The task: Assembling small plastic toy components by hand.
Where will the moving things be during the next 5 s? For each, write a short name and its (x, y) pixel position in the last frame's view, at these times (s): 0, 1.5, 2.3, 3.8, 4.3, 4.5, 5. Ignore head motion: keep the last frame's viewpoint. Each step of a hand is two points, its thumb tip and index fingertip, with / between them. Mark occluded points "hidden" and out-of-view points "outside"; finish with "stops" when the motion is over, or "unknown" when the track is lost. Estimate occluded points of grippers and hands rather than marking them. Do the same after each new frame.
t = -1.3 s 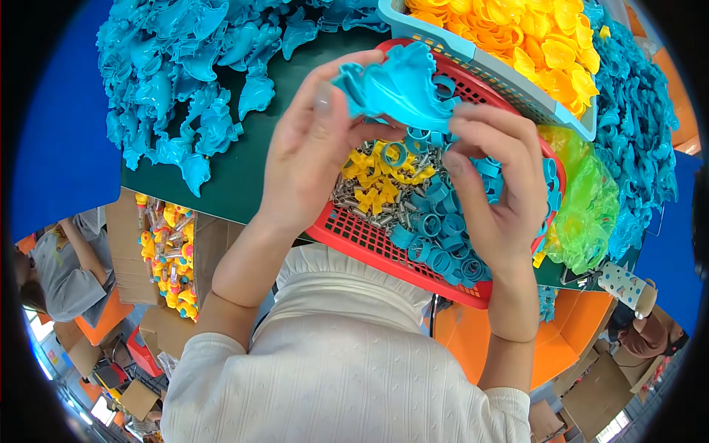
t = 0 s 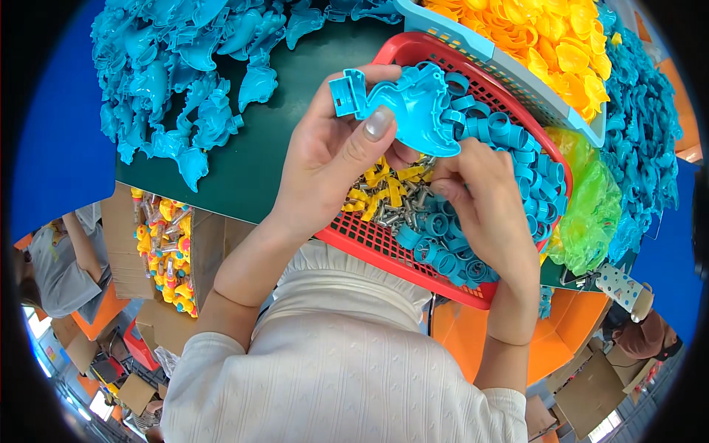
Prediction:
blue plastic toy body half: (408, 109) (406, 142) (386, 140) (398, 124) (394, 146) (390, 155) (389, 126)
small metal pin: hidden (449, 165) (426, 156) hidden (452, 163) (445, 174) (442, 105)
left hand: (383, 112)/(392, 74) (423, 163)/(412, 119) (411, 146)/(393, 123) (428, 142)/(411, 110) (429, 160)/(417, 127) (427, 167)/(410, 138) (421, 162)/(401, 82)
right hand: (436, 199)/(439, 190) (460, 176)/(466, 177) (432, 165)/(434, 138) (445, 156)/(447, 119) (453, 175)/(455, 149) (447, 186)/(450, 169) (517, 158)/(512, 114)

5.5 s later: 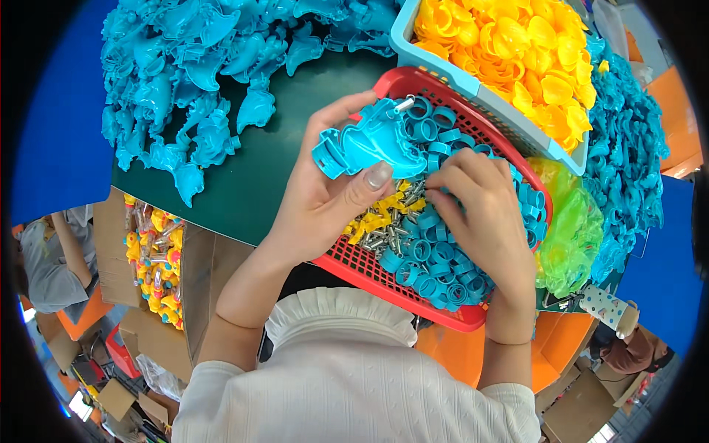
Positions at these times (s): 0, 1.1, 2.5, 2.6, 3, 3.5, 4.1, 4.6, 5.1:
blue plastic toy body half: (374, 142) (379, 156) (399, 194) (398, 193) (394, 194) (394, 185) (328, 163) (335, 164) (342, 163)
small metal pin: (404, 105) (417, 124) (413, 138) (413, 137) (417, 138) (440, 143) (374, 133) (382, 142) (387, 144)
small yellow plastic insert: hidden hidden (427, 171) (427, 170) (422, 173) (430, 176) (359, 171) (362, 176) (367, 175)
left hand: (385, 162)/(366, 96) (396, 185)/(379, 113) (430, 236)/(390, 150) (429, 233)/(388, 147) (424, 234)/(391, 149) (413, 211)/(400, 123) (309, 156)/(326, 120) (302, 149)/(327, 117) (316, 153)/(337, 121)
right hand: (443, 193)/(444, 184) (422, 220)/(417, 209) (433, 197)/(446, 182) (433, 196)/(445, 183) (428, 196)/(440, 181) (438, 192)/(442, 185) (505, 173)/(501, 158) (610, 139)/(608, 134) (596, 137)/(598, 133)

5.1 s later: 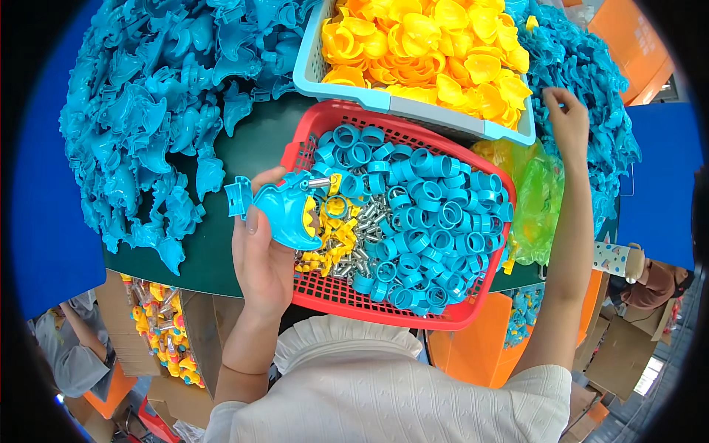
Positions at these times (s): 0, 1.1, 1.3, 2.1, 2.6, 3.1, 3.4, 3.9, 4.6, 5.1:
blue plastic toy body half: (284, 213) (334, 243) (332, 239) (339, 235) (337, 236) (332, 220) (339, 225) (333, 210) (326, 215) (328, 214)
small metal pin: (319, 183) hidden hidden hidden hidden (354, 170) (340, 171) (305, 184) (294, 185) (297, 183)
small yellow plastic insert: (309, 217) (363, 252) (362, 250) (365, 251) (364, 256) (358, 204) (357, 196) (337, 189) (330, 190) (331, 189)
curved yellow plastic shell: hidden (354, 216) (369, 207) (351, 211) (347, 210) (319, 195) (321, 214) (304, 225) (293, 222) (295, 220)
left hand: (255, 213)/(272, 174) (355, 271)/(339, 205) (351, 264)/(333, 202) (350, 258)/(338, 199) (337, 258)/(335, 208) (343, 243)/(311, 183) (350, 265)/(311, 176) (329, 241)/(304, 174) (313, 232)/(301, 178) (314, 230)/(302, 179)
right hand: (544, 96)/(547, 91) (365, 216)/(360, 196) (375, 214)/(366, 197) (372, 212)/(367, 201) (366, 209)/(364, 201) (387, 190)/(390, 129) (370, 213)/(356, 179) (569, 102)/(565, 95) (535, 117)/(535, 112) (578, 92)/(579, 89)

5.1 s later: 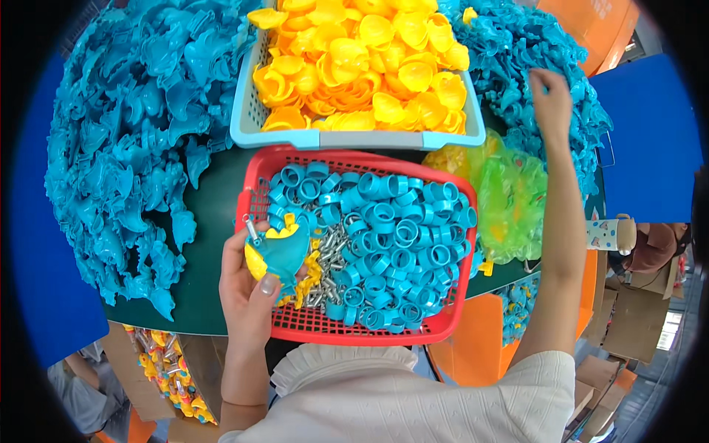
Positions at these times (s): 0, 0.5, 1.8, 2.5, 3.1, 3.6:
small metal pin: (251, 229) (248, 225) (246, 222) (246, 228) (249, 222) (249, 246)
small yellow plastic insert: (282, 229) (276, 227) (272, 225) (273, 233) (276, 229) (282, 246)
curved yellow plastic shell: (255, 262) (250, 255) (253, 257) (252, 264) (256, 260) (260, 280)
left hand: (269, 270)/(258, 223) (266, 265)/(257, 222) (258, 268)/(249, 220) (254, 278)/(250, 224) (259, 273)/(252, 221) (275, 303)/(263, 236)
right hand: (530, 76)/(531, 72) (555, 63)/(566, 65) (518, 86)/(531, 64) (571, 167)/(576, 174) (587, 124)/(592, 120) (423, 136)/(419, 114)

